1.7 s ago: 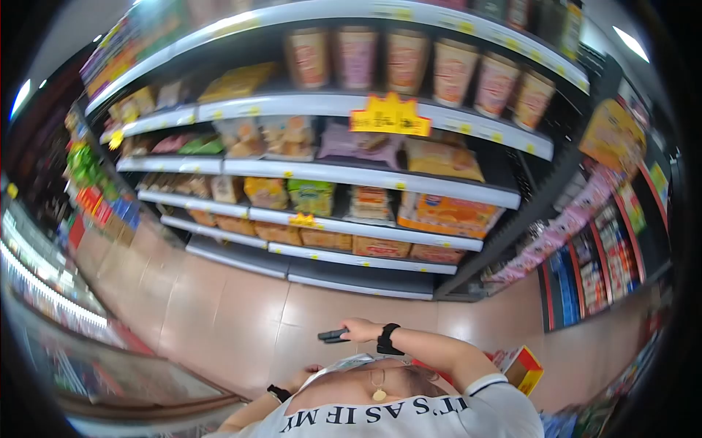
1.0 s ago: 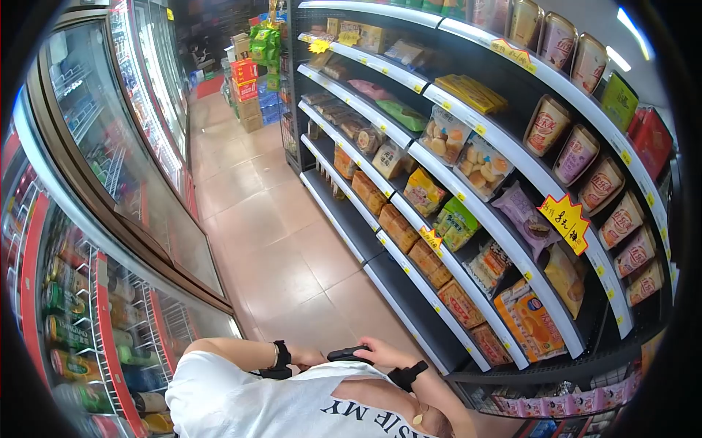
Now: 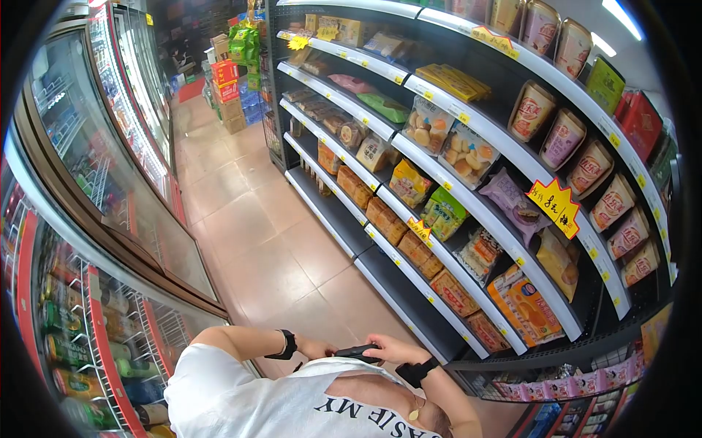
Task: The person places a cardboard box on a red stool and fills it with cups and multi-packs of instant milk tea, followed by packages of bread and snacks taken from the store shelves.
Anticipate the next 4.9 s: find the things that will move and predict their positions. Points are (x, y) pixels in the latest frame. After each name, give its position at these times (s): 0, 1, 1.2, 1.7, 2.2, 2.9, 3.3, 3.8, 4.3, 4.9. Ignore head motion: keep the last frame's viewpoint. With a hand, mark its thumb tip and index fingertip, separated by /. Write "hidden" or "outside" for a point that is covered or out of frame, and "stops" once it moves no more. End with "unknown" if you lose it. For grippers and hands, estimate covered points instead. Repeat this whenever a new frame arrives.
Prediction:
black smartphone: (356, 353) (336, 355) (339, 344) hidden hidden hidden hidden hidden hidden hidden
yellow and red cardboard box: outside outside outside outside outside outside outside (434, 399) (373, 347) (345, 337)
red plastic stool: outside outside outside outside outside outside outside outside outside (419, 420)
left hand: (332, 366)/(341, 363) (340, 354)/(340, 352) (343, 352)/(345, 352) (340, 355)/(340, 356) (353, 361)/(357, 360) (413, 420)/(404, 418) (445, 408)/(431, 397) (395, 389)/(395, 386) (340, 356)/(337, 353) (313, 352)/(311, 352)
right hand: (364, 354)/(366, 351) (342, 360)/(346, 356) (342, 356)/(347, 357) (347, 359)/(351, 356) (447, 419)/(445, 418) outside outside outside/(430, 437) outside (405, 436)/outside

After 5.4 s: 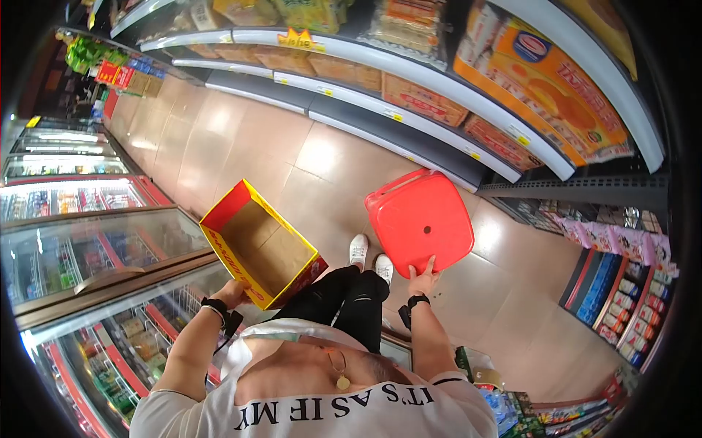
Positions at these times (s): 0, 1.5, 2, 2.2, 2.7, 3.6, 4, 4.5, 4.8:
yellow and red cardboard box: (262, 244) (189, 214) (219, 179) (234, 168) (228, 170) stops
red plastic stool: (421, 223) (314, 198) stops
left hand: (250, 285)/(256, 285) (212, 251)/(218, 249) (245, 213)/(251, 210) (251, 202)/(256, 204) (235, 220)/(241, 223) (392, 75)/(390, 66) unknown
right hand: (408, 271)/(437, 255) (365, 238)/(370, 230) (436, 319)/(439, 317) (422, 322)/(424, 328) (450, 276)/(453, 282) unknown

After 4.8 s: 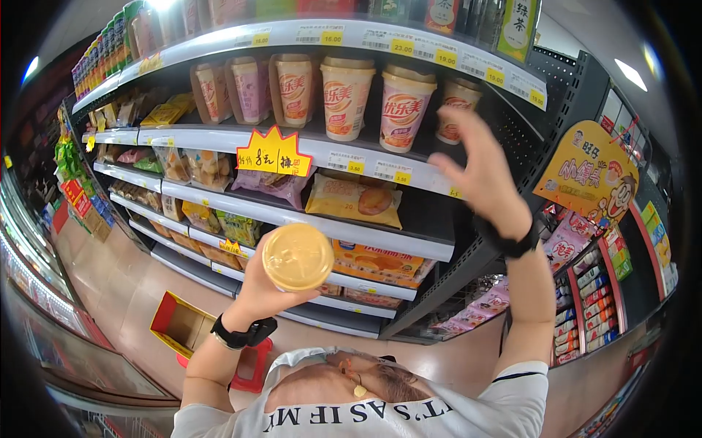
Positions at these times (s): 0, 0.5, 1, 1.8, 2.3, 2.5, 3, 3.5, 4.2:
yellow milk tea cup: (297, 260) (238, 316) (220, 322) (134, 374) (143, 379) (150, 366) (178, 340) (205, 345) (213, 351)
yellow milk tea cup: (457, 107) (452, 111) (480, 132) (182, 292) (183, 331) (202, 338) (222, 336) stops
left hand: (318, 296)/(296, 236) (257, 329)/(234, 296) (215, 316)/(208, 300) (121, 365)/(124, 361) (144, 377)/(131, 372) (156, 366)/(138, 359) (182, 342)/(168, 333) (208, 351)/(194, 337) (211, 358)/(206, 342)
right hand: (439, 160)/(448, 113) (443, 86)/(455, 65) (486, 134)/(508, 106) (190, 294)/(181, 256) (192, 338)/(179, 325) (209, 339)/(197, 334) (219, 340)/(217, 338) (207, 323)/(206, 320) (241, 323)/(241, 322)

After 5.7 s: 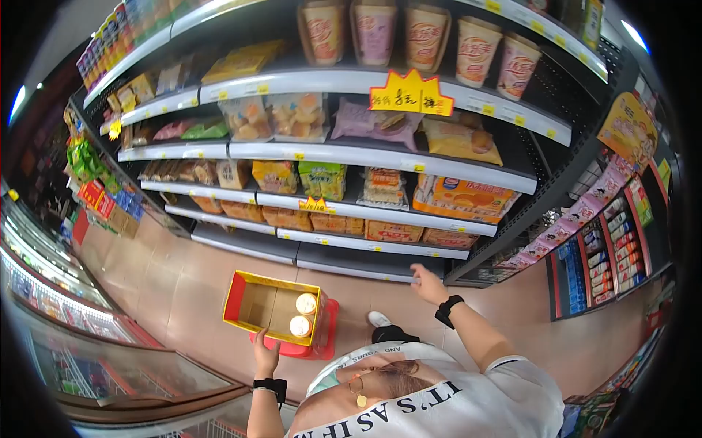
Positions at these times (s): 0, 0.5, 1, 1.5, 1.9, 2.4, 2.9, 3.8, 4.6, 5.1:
purple milk tea cup: (517, 67) (517, 67) (518, 66) (539, 78) (540, 90) (543, 101) (459, 150) (277, 294) (307, 312) (306, 304)
cream and orange milk tea cup: (476, 51) (476, 51) (476, 51) (477, 52) (480, 45) (488, 45) (291, 226) (247, 381) (257, 347) (250, 325)
left hand: (279, 344)/(266, 330) (312, 256)/(305, 236) (434, 95)/(426, 58) (500, 54)/(462, 10) (502, 55)/(476, 14) (507, 71)/(494, 28) (336, 240)/(273, 214) (258, 378)/(227, 375) (269, 345)/(243, 345) (264, 327)/(236, 324)
right hand: (413, 284)/(413, 267) (534, 106)/(569, 93) (521, 63)/(534, 41) (541, 91)/(573, 69) (547, 104)/(577, 79) (547, 114)/(584, 96) (475, 179)/(491, 115) (274, 305)/(253, 285) (285, 304)/(274, 300) (252, 328)/(235, 317)

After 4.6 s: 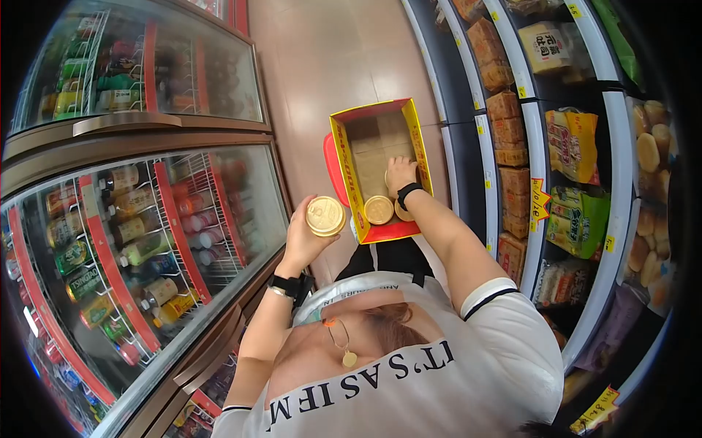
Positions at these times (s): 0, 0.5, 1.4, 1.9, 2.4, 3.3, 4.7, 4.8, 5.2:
cream and orange milk tea cup: (325, 217) (350, 196) (364, 165) (368, 179) (371, 179) (383, 175) stops
left hand: (337, 235)/(315, 198) (358, 217)/(338, 173) (301, 291)/(295, 284) (293, 296)/(288, 289) (262, 253)/(259, 243) (353, 211)/(358, 196) unknown
right hand: (398, 177)/(396, 160) (348, 215)/(347, 167) (361, 177)/(364, 152) (365, 194)/(366, 168) (375, 191)/(379, 164) (510, 370)/(535, 380) unknown

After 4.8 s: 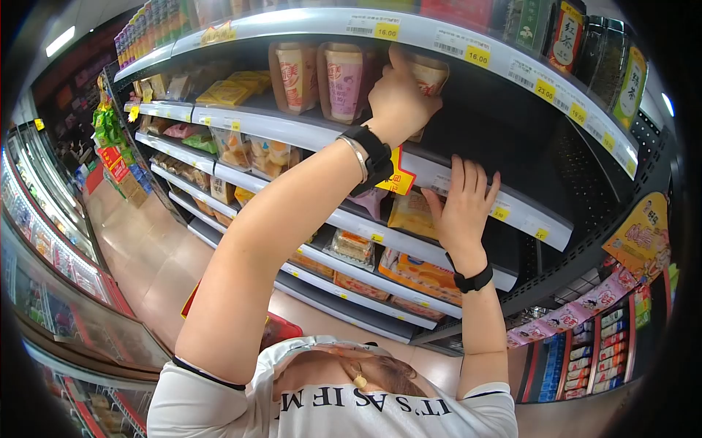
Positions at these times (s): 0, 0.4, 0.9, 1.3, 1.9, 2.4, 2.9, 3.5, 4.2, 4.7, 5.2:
pink milk tea multi-pack: (422, 85) (436, 103) (463, 113) (429, 131) (231, 282) (165, 320) (187, 293) (195, 296) (202, 296) (206, 300) (206, 300)
left hand: (433, 103)/(397, 56) (452, 94)/(402, 61) (447, 86)/(435, 96) (375, 97)/(384, 105) (155, 297)/(164, 251) (133, 342)/(127, 311) (141, 356)/(146, 353) (145, 381)/(149, 378) (152, 396)/(156, 394) (151, 370)/(152, 367) (164, 316)/(168, 309)

